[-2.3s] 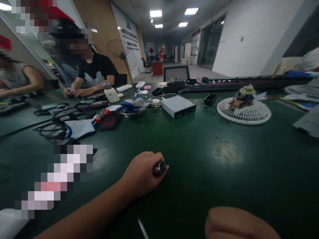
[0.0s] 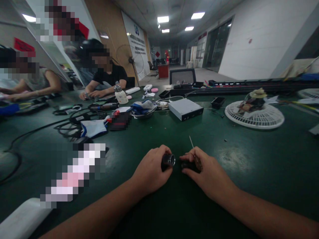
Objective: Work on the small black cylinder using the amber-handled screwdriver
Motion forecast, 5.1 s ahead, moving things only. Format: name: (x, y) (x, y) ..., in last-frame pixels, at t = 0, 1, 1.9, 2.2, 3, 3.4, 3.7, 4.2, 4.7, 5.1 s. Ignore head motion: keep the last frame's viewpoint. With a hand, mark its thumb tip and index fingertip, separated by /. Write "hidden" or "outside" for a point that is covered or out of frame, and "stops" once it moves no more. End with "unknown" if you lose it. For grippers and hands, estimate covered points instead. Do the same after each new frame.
small black cylinder: (168, 160) (173, 170) (167, 168) (162, 162) (164, 166) stops
amber-handled screwdriver: (196, 155) (199, 152) (198, 152) (196, 168) (191, 171) (192, 170) (191, 174) (189, 173) (190, 168) (191, 169)
small dark round insert: (183, 165) (180, 170) hidden hidden hidden hidden hidden hidden hidden hidden
left hand: (169, 166)/(170, 158) (177, 176)/(178, 168) (168, 168)/(169, 163) (164, 161)/(161, 158) (167, 164)/(163, 161) stops
right hand: (186, 170)/(191, 165) (184, 171)/(196, 164) (189, 156)/(185, 155) (199, 167)/(185, 169) (190, 170)/(178, 175) (189, 167)/(179, 174) (188, 172)/(179, 181) (186, 175)/(177, 181) (187, 168)/(177, 172) (187, 166)/(179, 173)

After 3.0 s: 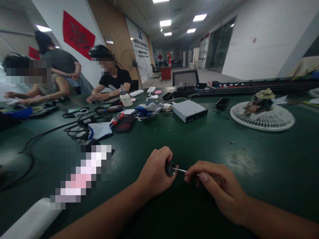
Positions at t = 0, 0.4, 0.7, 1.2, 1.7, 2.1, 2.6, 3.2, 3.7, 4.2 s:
amber-handled screwdriver: (199, 175) (200, 174) (199, 178) (197, 177) (198, 172) (199, 172) (198, 171) (198, 175) (199, 175) (206, 164)
left hand: (173, 167)/(169, 164) (173, 167)/(169, 165) (173, 167)/(169, 165) (173, 168)/(169, 165) (172, 168)/(169, 165) (172, 168)/(170, 165) (172, 168)/(170, 165) (172, 169)/(171, 165) (173, 168)/(172, 165) (171, 166)/(174, 160)
right hand: (198, 174)/(186, 178) (196, 170)/(186, 177) (196, 176)/(187, 185) (194, 179)/(185, 185) (195, 171)/(185, 176) (195, 169)/(187, 177) (195, 168)/(186, 175) (194, 171)/(185, 177) (194, 170)/(185, 179) (203, 161)/(198, 169)

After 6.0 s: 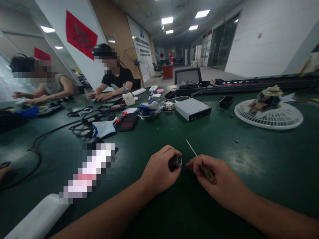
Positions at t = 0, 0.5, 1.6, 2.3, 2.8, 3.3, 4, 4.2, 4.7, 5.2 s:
small black cylinder: (175, 162) (176, 163) (183, 173) (179, 164) (175, 163) (176, 166) stops
amber-handled screwdriver: (201, 163) (204, 161) (207, 160) (209, 160) (209, 171) stops
left hand: (178, 165)/(182, 158) (179, 166)/(184, 159) (193, 184)/(189, 171) (183, 168)/(181, 161) (177, 165)/(175, 159) (177, 167)/(177, 162) stops
right hand: (201, 175)/(197, 176) (199, 170)/(196, 170) (196, 175)/(201, 172) (210, 158)/(196, 156) (208, 167)/(194, 174) (208, 172)/(194, 179) (205, 170)/(198, 184) (206, 168)/(197, 181) (205, 166)/(198, 180) (205, 170)/(197, 180)

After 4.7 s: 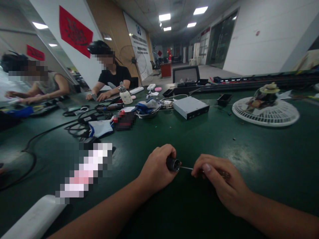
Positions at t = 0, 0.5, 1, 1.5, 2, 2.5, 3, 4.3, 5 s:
small black cylinder: (173, 164) (173, 164) (173, 164) (173, 165) (172, 164) (173, 160) (176, 159) (172, 157) (173, 157)
amber-handled screwdriver: (204, 171) (204, 171) (205, 172) (204, 171) (204, 171) (205, 170) (206, 170) (195, 154) (202, 156)
left hand: (175, 165)/(173, 160) (175, 165)/(173, 161) (176, 165)/(174, 160) (176, 165)/(174, 161) (176, 165)/(174, 161) (180, 164)/(177, 158) (177, 163)/(182, 153) (176, 161)/(177, 154) (176, 161)/(177, 154)
right hand: (201, 164)/(194, 178) (201, 168)/(193, 178) (201, 166)/(195, 179) (201, 166)/(195, 180) (200, 169)/(194, 181) (199, 166)/(194, 178) (199, 163)/(195, 174) (195, 168)/(185, 160) (199, 170)/(191, 165)

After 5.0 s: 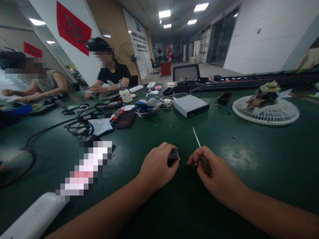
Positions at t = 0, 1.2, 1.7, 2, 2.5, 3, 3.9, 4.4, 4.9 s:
small black cylinder: (173, 155) (181, 166) (182, 171) (185, 175) (179, 162) (170, 156) (172, 160) stops
amber-handled screwdriver: (202, 154) (208, 151) (206, 152) (205, 155) (206, 151) (202, 164) (204, 168) (204, 171) (204, 168)
left hand: (176, 159)/(177, 152) (185, 172)/(187, 164) (190, 179)/(191, 167) (192, 185)/(192, 172) (184, 168)/(184, 159) (172, 158)/(173, 153) (173, 160)/(175, 157) stops
right hand: (200, 168)/(192, 163) (192, 166)/(201, 161) (191, 168)/(200, 162) (194, 172)/(198, 167) (198, 158)/(192, 153) (209, 162)/(190, 164) (205, 161)/(191, 172) (204, 164)/(193, 178) (203, 162)/(194, 177)

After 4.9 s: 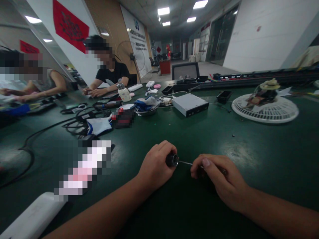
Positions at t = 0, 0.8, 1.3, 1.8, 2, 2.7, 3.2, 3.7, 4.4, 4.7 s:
amber-handled screwdriver: (202, 167) (203, 167) (203, 164) (204, 166) (203, 171) (204, 171) (210, 157) (205, 151) stops
left hand: (172, 160)/(175, 157) (172, 160)/(176, 157) (172, 160)/(177, 159) (172, 160)/(178, 158) (172, 160)/(178, 158) (173, 160)/(180, 157) (173, 158)/(180, 148) (178, 159)/(180, 148) (181, 162)/(183, 151) (180, 161)/(181, 146)
right hand: (201, 161)/(192, 176) (201, 163)/(193, 177) (201, 160)/(193, 173) (203, 160)/(195, 177) (201, 163)/(193, 179) (200, 167)/(193, 180) (204, 158)/(199, 165) (196, 150)/(193, 152) (195, 161)/(194, 157) (196, 163)/(195, 156)

